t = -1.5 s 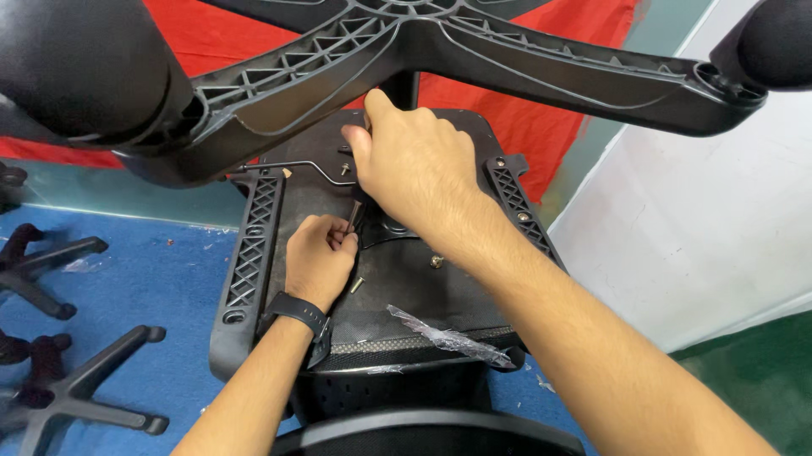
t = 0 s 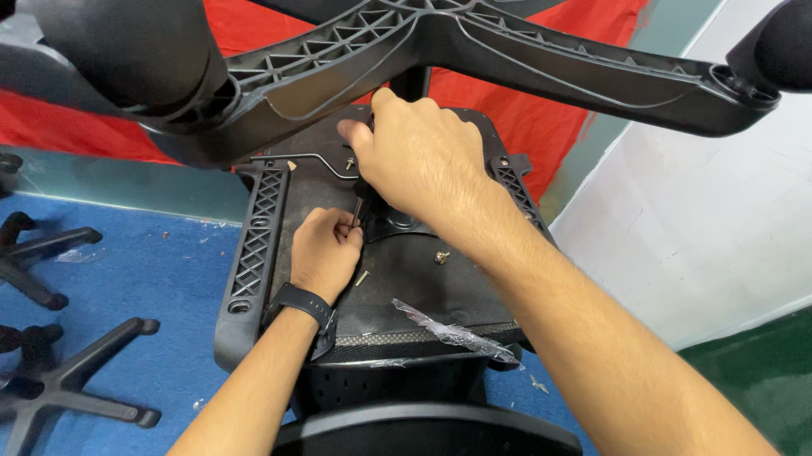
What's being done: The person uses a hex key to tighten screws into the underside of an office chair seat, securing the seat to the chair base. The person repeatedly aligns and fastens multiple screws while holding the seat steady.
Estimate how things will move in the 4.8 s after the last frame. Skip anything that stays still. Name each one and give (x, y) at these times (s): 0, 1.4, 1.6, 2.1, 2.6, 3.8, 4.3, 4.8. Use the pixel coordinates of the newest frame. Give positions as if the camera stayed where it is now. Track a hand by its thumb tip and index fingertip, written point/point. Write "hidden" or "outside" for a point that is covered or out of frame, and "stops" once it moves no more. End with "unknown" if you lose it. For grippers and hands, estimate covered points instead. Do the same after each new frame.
black-handled screwdriver: (360, 198) (355, 214) (359, 208) (360, 211) (358, 209) hidden (362, 213) (362, 214)
right hand: (352, 123)/(388, 125) (343, 137)/(375, 134) (346, 133)/(378, 132) (356, 143)/(383, 134) (355, 145)/(376, 136) (342, 149)/(375, 141) (370, 145)/(395, 123) (347, 152)/(375, 133)

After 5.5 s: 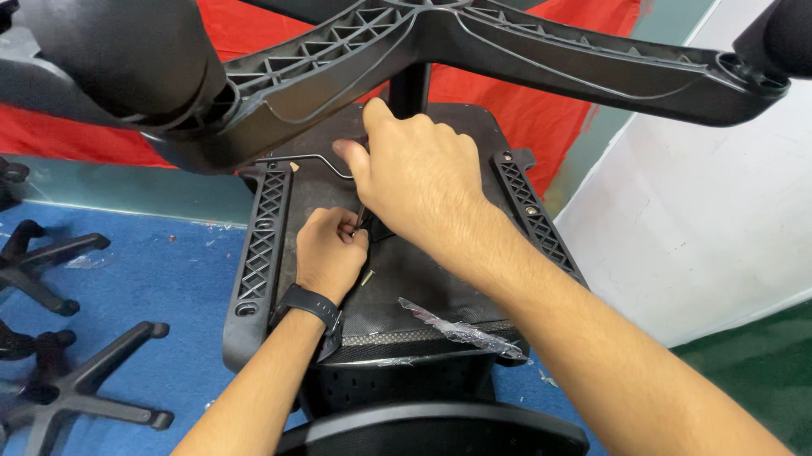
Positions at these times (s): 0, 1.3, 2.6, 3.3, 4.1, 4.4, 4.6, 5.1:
black-handled screwdriver: (363, 215) (349, 226) (371, 208) (363, 221) (366, 219) (364, 225) (363, 229) hidden
right hand: (342, 150)/(382, 140) (335, 134)/(364, 134) (363, 133)/(394, 134) (350, 149)/(388, 143) (345, 157)/(375, 138) (350, 154)/(376, 142) (345, 158)/(373, 148) (324, 182)/(351, 117)

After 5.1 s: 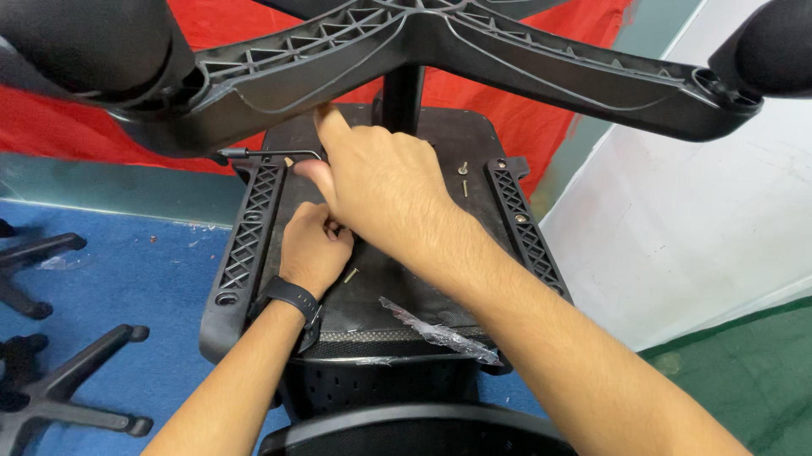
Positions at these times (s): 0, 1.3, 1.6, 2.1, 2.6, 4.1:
right hand: (304, 174)/(332, 112) (350, 121)/(377, 125) (325, 128)/(379, 144) (343, 112)/(363, 130) (351, 115)/(371, 117) (331, 146)/(354, 127)

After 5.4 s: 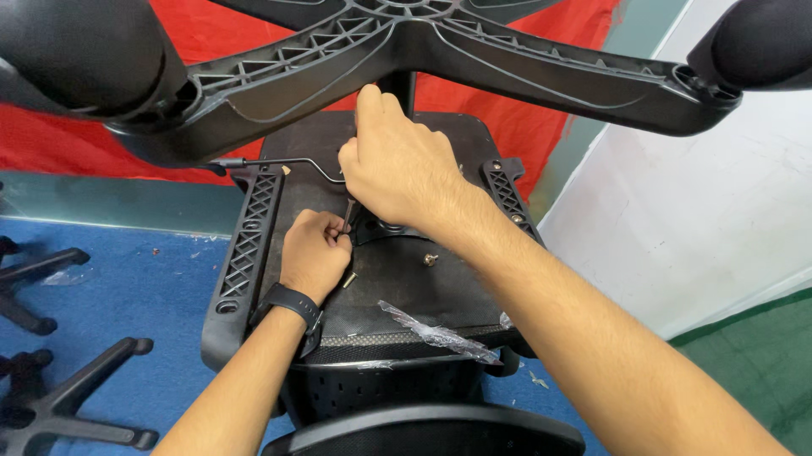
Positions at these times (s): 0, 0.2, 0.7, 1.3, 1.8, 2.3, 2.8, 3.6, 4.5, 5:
black-handled screwdriver: (350, 205) (354, 197) (351, 205) (344, 226) (347, 220) (349, 217) (353, 211) (350, 218) (355, 190) (351, 189)
right hand: (352, 142)/(373, 123) (337, 147)/(376, 128) (345, 144)/(369, 137) (324, 158)/(333, 122) (342, 154)/(354, 122) (348, 155)/(363, 132) (353, 149)/(376, 135) (351, 157)/(364, 143) (340, 152)/(371, 143) (332, 145)/(370, 133)

